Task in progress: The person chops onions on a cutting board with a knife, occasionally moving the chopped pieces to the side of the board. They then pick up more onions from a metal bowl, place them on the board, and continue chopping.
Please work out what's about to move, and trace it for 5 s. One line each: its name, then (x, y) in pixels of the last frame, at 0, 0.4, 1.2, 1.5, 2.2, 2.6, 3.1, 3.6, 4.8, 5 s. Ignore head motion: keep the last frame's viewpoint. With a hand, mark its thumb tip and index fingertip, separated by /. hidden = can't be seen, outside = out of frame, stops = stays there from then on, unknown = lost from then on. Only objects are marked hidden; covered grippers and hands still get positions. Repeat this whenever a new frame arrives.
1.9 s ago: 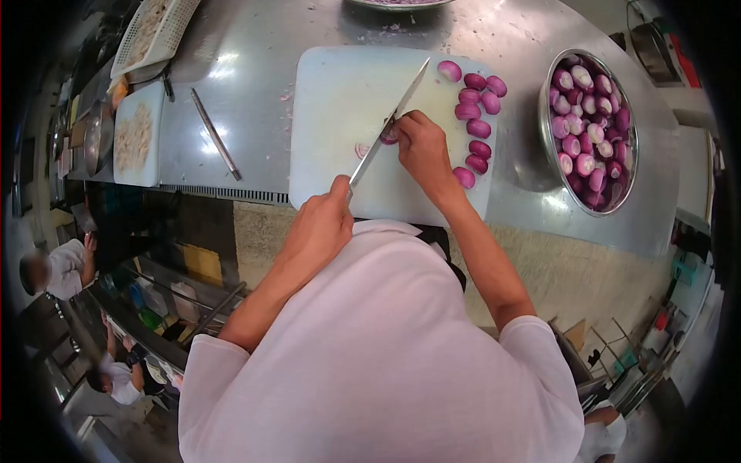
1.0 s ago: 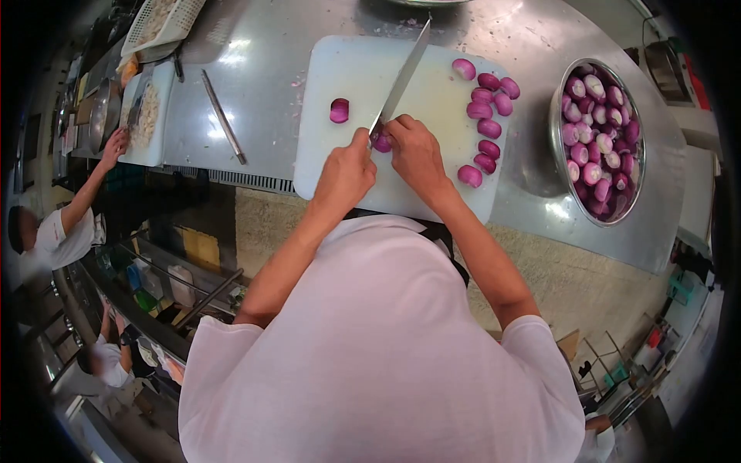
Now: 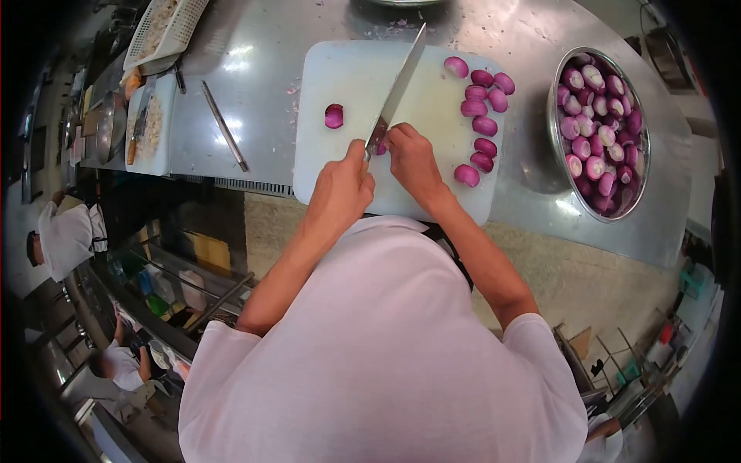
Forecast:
steel cleaver with wooden handle: (394, 95) (373, 85) (286, 92) (353, 100) (395, 78) (397, 87) (357, 71) (345, 91) (376, 107) (418, 126)
red onion half: (380, 146) (379, 141) (446, 87) stops
red onion half: (333, 116) (333, 116) (347, 127) (377, 136) (378, 136) (379, 136) (374, 137) (466, 109) (452, 117) (452, 117)
left hand: (367, 172)/(362, 149) (348, 159)/(343, 136) (289, 168)/(282, 149) (332, 176)/(326, 153) (366, 154)/(362, 130) (367, 159)/(364, 135) (339, 154)/(332, 132) (332, 164)/(324, 148) (368, 161)/(367, 175) (400, 181)/(398, 190)
right hand: (396, 143)/(389, 138) (389, 140)/(385, 134) (351, 125)/(343, 115) (392, 133)/(385, 122) (394, 127)/(388, 123) (397, 128)/(390, 125) (376, 135)/(376, 126) (467, 104)/(470, 84) (514, 146)/(514, 137) (547, 154)/(547, 145)

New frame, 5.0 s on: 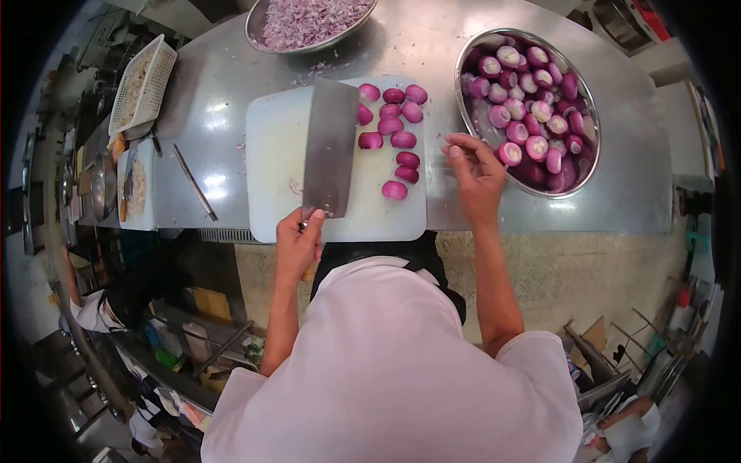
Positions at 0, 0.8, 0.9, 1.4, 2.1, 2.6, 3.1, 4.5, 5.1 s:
steel cleaver with wooden handle: (329, 155) (353, 266) (349, 270) (358, 261) (426, 242) (465, 201) (531, 253) (617, 339) (649, 315)
left hand: (319, 206)/(323, 215) (330, 310)/(333, 305) (331, 313)/(333, 308) (351, 310)/(356, 306) (416, 299)/(415, 297) (429, 262)/(425, 264) (477, 264)/(465, 261) (608, 335)/(600, 331) (646, 307)/(642, 303)
right hand: (451, 145)/(450, 137) (427, 295)/(427, 286) (427, 298)/(427, 288) (450, 276)/(447, 267) (506, 243)/(502, 235) (552, 242)/(552, 234) (579, 321)/(579, 310) (595, 389)/(597, 382) (636, 362)/(637, 356)

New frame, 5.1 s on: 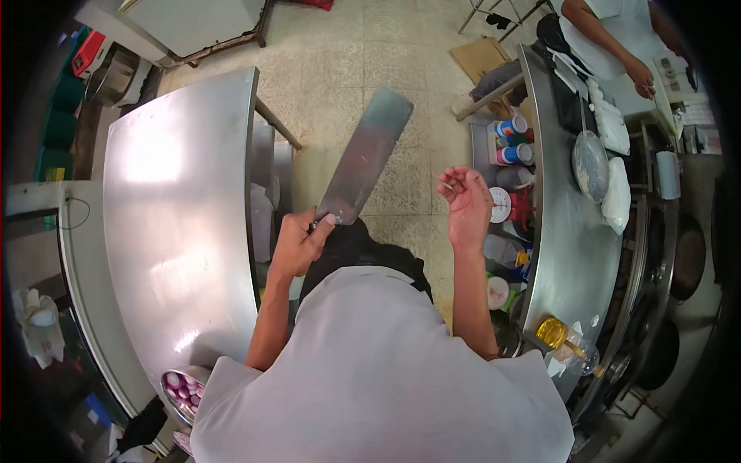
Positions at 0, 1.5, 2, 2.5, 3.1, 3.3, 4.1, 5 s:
steel cleaver with wooden handle: (364, 160) outside outside outside outside outside outside outside
left hand: (333, 214)/(326, 230) outside/(414, 11) outside outside outside outside outside outside
right hand: (473, 172)/(459, 166) outside outside outside outside outside outside outside

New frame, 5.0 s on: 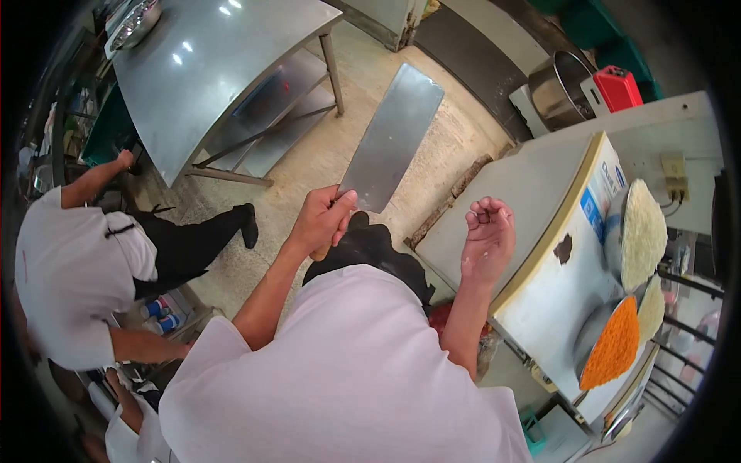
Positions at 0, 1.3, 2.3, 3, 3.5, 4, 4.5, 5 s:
steel cleaver with wooden handle: (389, 141) (300, 62) (193, 87) (154, 163) (105, 182) (116, 145) (96, 123) (89, 83)
left hand: (354, 190)/(353, 209) (318, 100)/(327, 108) (225, 94)/(232, 93) (179, 166)/(184, 164) (113, 206)/(116, 207) (107, 171)/(109, 175) (90, 145)/(91, 149) (83, 100)/(83, 103)
right hand: (506, 210)/(496, 201) (401, 12)/(393, 15) (243, 3)/(241, 9) (177, 74)/(176, 80) (133, 121)/(131, 127) (127, 95)/(124, 99) (112, 87)/(111, 90) (103, 70)/(103, 71)

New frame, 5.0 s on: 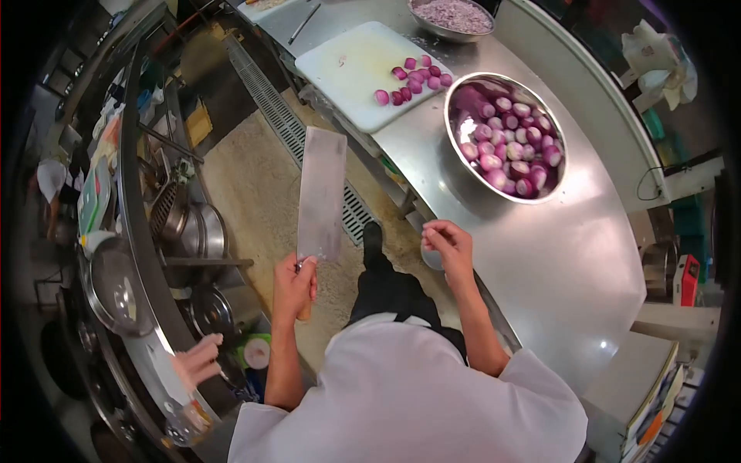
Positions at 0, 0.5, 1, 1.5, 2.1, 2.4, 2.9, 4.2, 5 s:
steel cleaver with wooden handle: (321, 198) (321, 77) (365, 56) (356, 47) (344, 33) (341, 31) (376, 38) (372, 32) (364, 18)
peeled red onion, later a half: hidden hidden hidden (520, 168) (370, 60) (368, 58) (370, 59) (347, 61) (345, 58)
left hand: (314, 256)/(316, 266) (301, 105)/(299, 114) (335, 72)/(327, 74) (323, 58)/(316, 59) (314, 45)/(309, 46) (309, 40)/(303, 40) (341, 50)/(338, 48) (332, 47)/(338, 41) (323, 37)/(329, 31)
right hand: (430, 225)/(424, 223) (373, 107)/(379, 95) (445, 104)/(451, 99) (487, 144)/(509, 152) (367, 50)/(379, 53) (372, 49)/(374, 49) (365, 54)/(370, 49) (354, 55)/(353, 52) (350, 51)/(351, 49)

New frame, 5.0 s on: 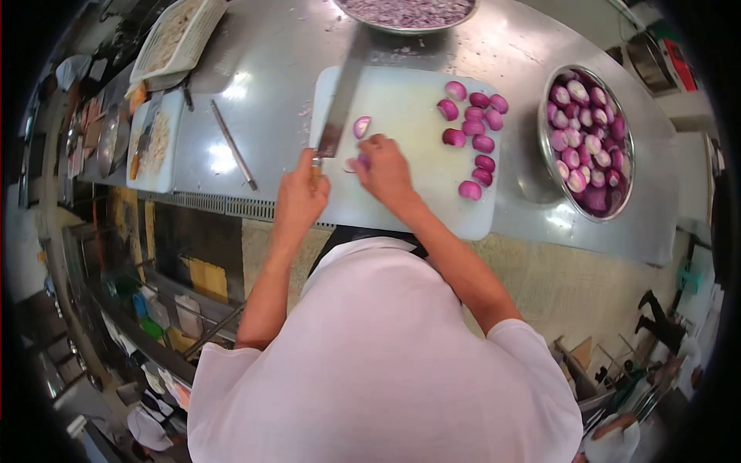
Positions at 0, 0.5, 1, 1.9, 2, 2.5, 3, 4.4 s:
steel cleaver with wooden handle: (343, 95) (327, 113) (349, 119) (385, 114) (389, 111) (370, 106) (336, 114) (345, 148)
peeled red onion, later a half: (362, 162) (449, 154) stops
red onion half: (361, 126) (359, 128) (365, 156) (369, 156) (369, 156) (366, 154) (446, 164) (442, 173)
left hand: (327, 176)/(319, 157) (318, 179)/(308, 157) (328, 185)/(324, 167) (357, 179)/(353, 161) (358, 178)/(354, 159) (341, 177)/(335, 156) (324, 184)/(319, 165) (315, 223)/(310, 206)
right hand: (369, 155)/(366, 151) (376, 137)/(374, 121) (371, 158)/(368, 144) (380, 152)/(377, 151) (381, 153)/(378, 152) (382, 150)/(381, 146) (441, 177)/(430, 164) (379, 132)/(375, 124)

